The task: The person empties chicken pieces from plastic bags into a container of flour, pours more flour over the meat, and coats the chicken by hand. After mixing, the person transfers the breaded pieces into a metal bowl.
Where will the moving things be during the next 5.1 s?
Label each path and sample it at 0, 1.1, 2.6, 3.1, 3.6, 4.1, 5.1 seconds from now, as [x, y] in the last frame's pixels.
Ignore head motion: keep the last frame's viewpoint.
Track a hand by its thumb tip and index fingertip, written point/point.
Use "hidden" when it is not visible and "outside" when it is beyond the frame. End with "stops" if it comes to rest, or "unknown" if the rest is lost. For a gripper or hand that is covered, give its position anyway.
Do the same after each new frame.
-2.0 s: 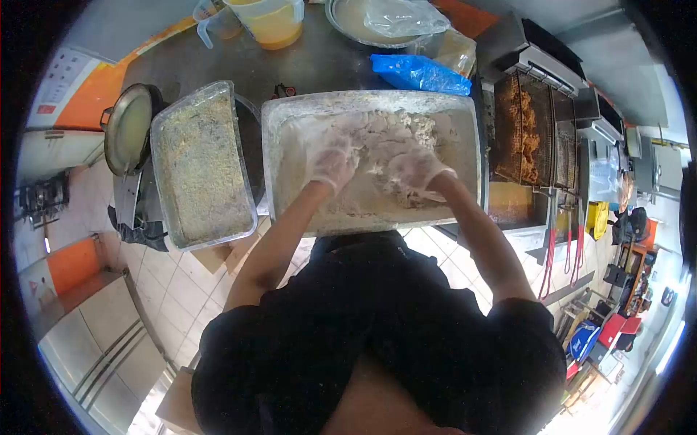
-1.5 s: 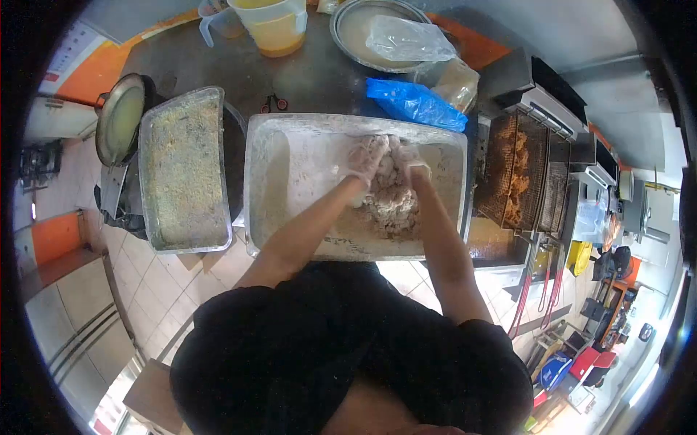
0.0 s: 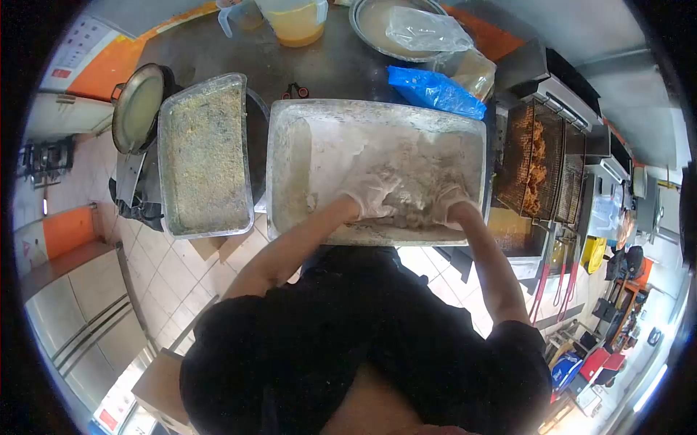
pile of flour-coated chicken pieces: [412, 187] [408, 181] [398, 169] [404, 174] [401, 165] [406, 174] [413, 177]
left hand: [395, 198]/[397, 175] [382, 205]/[395, 193] [367, 215]/[355, 198] [368, 202]/[362, 179] [316, 130]/[308, 122] [361, 198]/[346, 163] [405, 172]/[399, 167]
right hand: [433, 203]/[429, 188] [440, 206]/[436, 193] [396, 217]/[401, 210] [420, 188]/[436, 159] [417, 178]/[419, 166] [445, 181]/[446, 158] [429, 179]/[429, 170]

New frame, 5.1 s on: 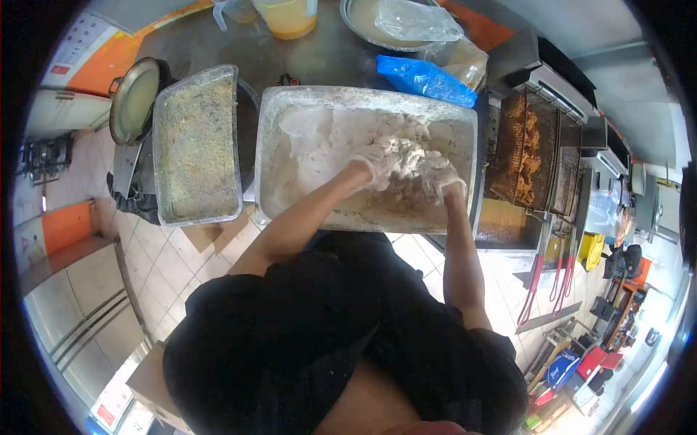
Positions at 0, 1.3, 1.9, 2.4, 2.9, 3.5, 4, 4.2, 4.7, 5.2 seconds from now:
pile of flour-coated chicken pieces: [403, 165] [394, 179] [394, 189] [389, 182] [391, 177] [408, 160] [395, 161] [399, 169] [405, 175] [405, 175]
left hand: [395, 160]/[390, 156] [385, 137]/[391, 140] [394, 151]/[392, 144] [391, 184]/[381, 176] [377, 172]/[396, 153] [398, 176]/[405, 158] [377, 154]/[374, 149] [379, 155]/[375, 151] [345, 162]/[344, 144] [329, 246]/[314, 234]
right hand: [420, 167]/[420, 159] [427, 167]/[415, 160] [413, 161]/[418, 156] [408, 181]/[405, 164] [420, 200]/[426, 173] [416, 174]/[425, 166] [422, 169]/[423, 166] [437, 183]/[436, 180] [557, 266]/[555, 254] [529, 308]/[527, 304]

